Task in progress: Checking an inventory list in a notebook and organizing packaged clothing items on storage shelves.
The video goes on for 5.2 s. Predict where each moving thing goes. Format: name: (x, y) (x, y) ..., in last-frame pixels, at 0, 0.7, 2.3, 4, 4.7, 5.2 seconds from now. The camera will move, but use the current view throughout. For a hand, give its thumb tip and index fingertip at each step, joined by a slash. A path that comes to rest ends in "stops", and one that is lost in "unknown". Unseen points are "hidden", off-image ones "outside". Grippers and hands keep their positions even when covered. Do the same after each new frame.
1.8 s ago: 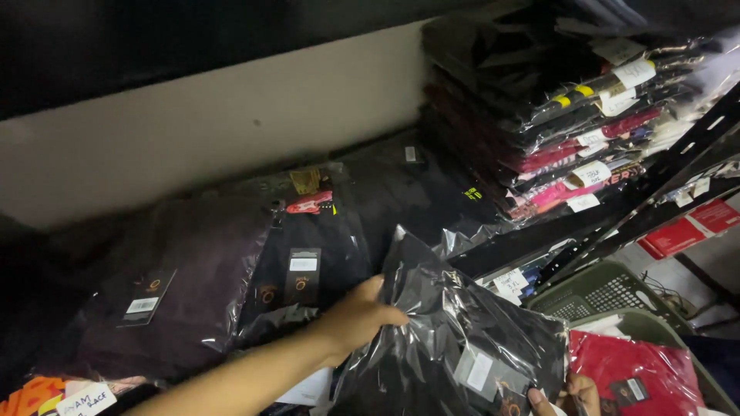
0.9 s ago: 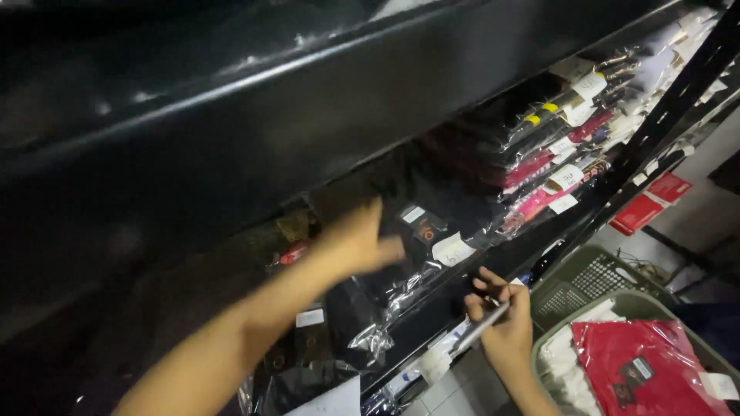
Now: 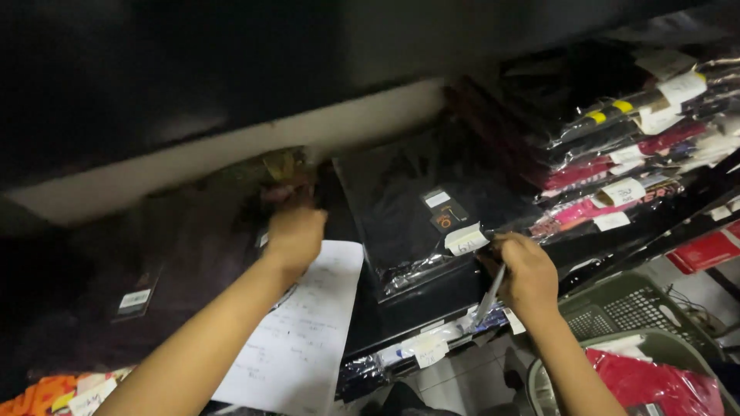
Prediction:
black shirt in clear bag with hang tag and size sticker: (419, 208) (436, 222) (420, 216) stops
silver pen: (491, 291) (519, 339) (429, 327) hidden (515, 324) (500, 312)
left hand: (317, 227)/(322, 225) (424, 303)/(424, 238) (439, 312)/(427, 327) outside (519, 300)/(513, 281) (504, 289)/(502, 274)
right hand: (485, 256)/(494, 254) (513, 290)/(528, 319) outside outside outside outside

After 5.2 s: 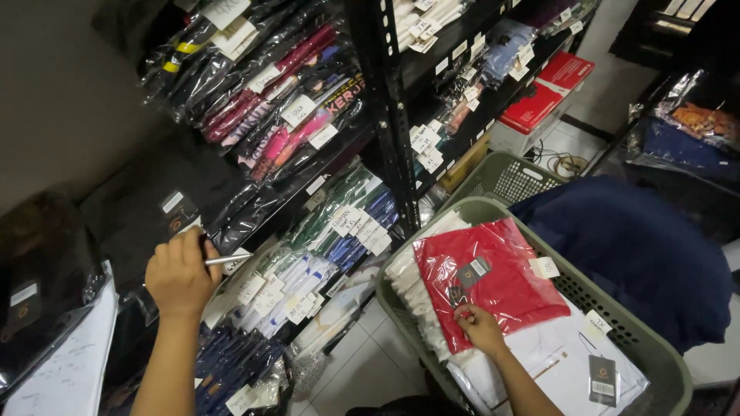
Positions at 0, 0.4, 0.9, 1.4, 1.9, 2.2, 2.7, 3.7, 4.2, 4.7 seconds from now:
silver pen: (210, 262) (256, 246) (289, 196) (301, 194) (297, 193) (298, 199) (303, 340) outside outside outside
small white handwritten label: hidden hidden hidden hidden (483, 75) (416, 198) (342, 337) outside outside outside
left hand: (204, 243)/(197, 231) (250, 227)/(243, 228) (299, 183)/(284, 170) (307, 182)/(292, 167) (306, 180)/(287, 170) (299, 184)/(282, 179) (325, 340)/(315, 358) outside outside outside
right hand: (457, 317)/(453, 318) (443, 296)/(448, 299) (483, 118)/(473, 124) (483, 59)/(477, 65) (481, 87)/(487, 88) (423, 209)/(424, 203) (363, 342)/(357, 332) outside outside outside

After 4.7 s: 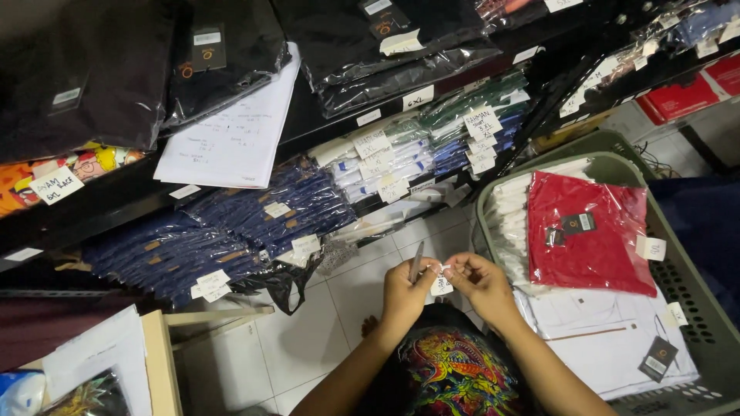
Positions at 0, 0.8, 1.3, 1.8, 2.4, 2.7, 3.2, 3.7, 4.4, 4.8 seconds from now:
silver pen: (415, 266) (411, 265) (439, 288) (395, 263) (399, 258) (406, 257) (415, 267) (410, 262) (404, 261) (382, 261)
small white handwritten label: (441, 282) (445, 275) (445, 269) (465, 248) (436, 255) (445, 266) (434, 276) (437, 277) (429, 273) (403, 254)
left hand: (436, 267)/(438, 264) (438, 270)/(434, 263) (427, 261)/(441, 267) (412, 260)/(404, 258) (433, 252)/(433, 255) (434, 254)/(434, 253) (430, 263)/(429, 268) (431, 263)/(431, 265) (427, 258)/(428, 270) (402, 249)/(408, 260)
right hand: (445, 272)/(445, 264) (446, 263)/(443, 257) (449, 254)/(447, 257) (480, 242)/(478, 239) (445, 257)/(449, 238) (446, 256)/(442, 247) (436, 265)/(438, 264) (439, 272)/(441, 265) (433, 276)/(442, 247) (426, 288)/(425, 283)

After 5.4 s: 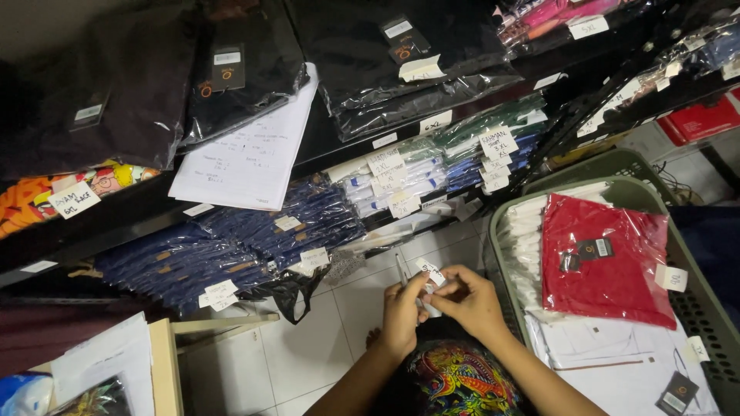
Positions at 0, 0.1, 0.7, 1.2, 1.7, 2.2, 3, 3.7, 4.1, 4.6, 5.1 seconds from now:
silver pen: (407, 277) (406, 275) (399, 270) (407, 274) (414, 284) (421, 283) (416, 276) (407, 273) (411, 269) (410, 177) (428, 63)
small white handwritten label: (430, 273) (431, 271) (426, 264) (440, 270) (447, 280) (450, 280) (447, 282) (448, 272) (441, 277) (457, 175) (433, 110)
left hand: (425, 274)/(431, 290) (427, 274)/(431, 291) (423, 270)/(428, 272) (440, 273)/(442, 268) (445, 286)/(450, 286) (461, 292)/(457, 286) (452, 290)/(451, 289) (437, 279)/(442, 279) (445, 272)/(443, 272) (420, 165)/(418, 153) (440, 98)/(415, 62)
right hand: (427, 301)/(438, 277) (428, 293)/(438, 276) (453, 274)/(448, 273) (468, 281)/(472, 231) (460, 283)/(456, 242) (457, 286)/(458, 247) (451, 278)/(447, 275) (452, 276)/(449, 273) (450, 281)/(451, 264) (464, 176)/(491, 143) (441, 105)/(476, 68)

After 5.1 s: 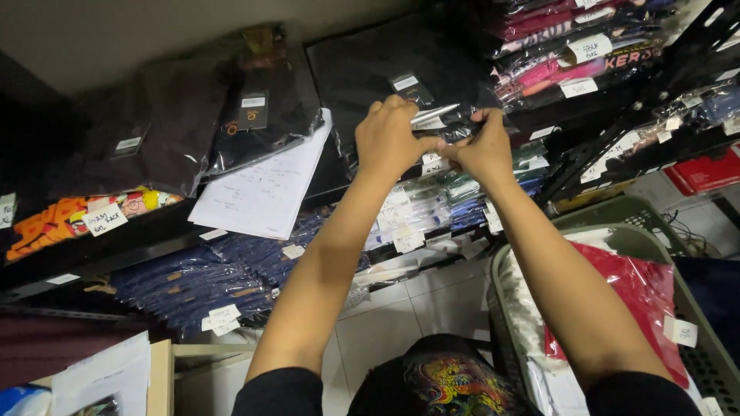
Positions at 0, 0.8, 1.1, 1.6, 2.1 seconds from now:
silver pen: (428, 116) (431, 140) (414, 288) (337, 377) (319, 388)
left hand: (438, 145)/(416, 113) (422, 151)/(419, 136) (426, 295)/(427, 286) (346, 375)/(346, 393) (327, 384)/(334, 389)
right hand: (440, 151)/(472, 121) (457, 216)/(458, 175) (460, 187)/(453, 186) (465, 170)/(449, 186) (431, 172)/(443, 182)

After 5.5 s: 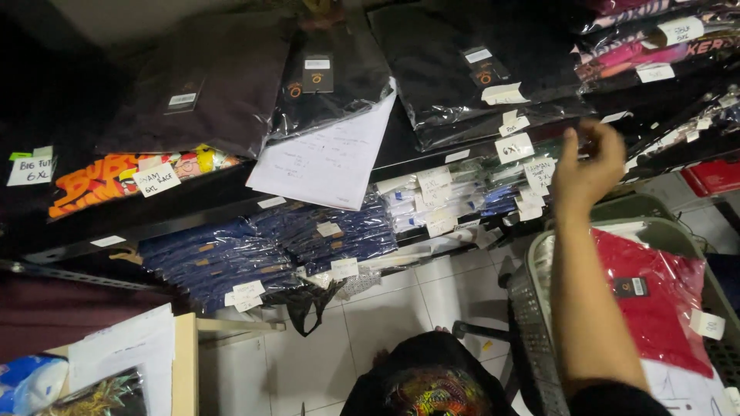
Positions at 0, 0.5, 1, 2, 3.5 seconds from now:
black shirt in clear bag with hang tag and size sticker: (468, 58) (466, 43) (475, 44) (481, 36) (481, 36)
black shirt with yellow print in clear bag: (497, 121) (485, 101) (494, 104) (501, 95) (501, 95)
silver pen: hidden hidden (364, 375) (477, 127) (459, 108)
white 6XL label: (513, 148) (513, 148) (513, 148) (508, 146) (509, 115)
right hand: (560, 130)/(568, 123) (569, 53)/(560, 62) (562, 56)/(566, 62) (533, 139)/(523, 134) (522, 103)/(527, 99)

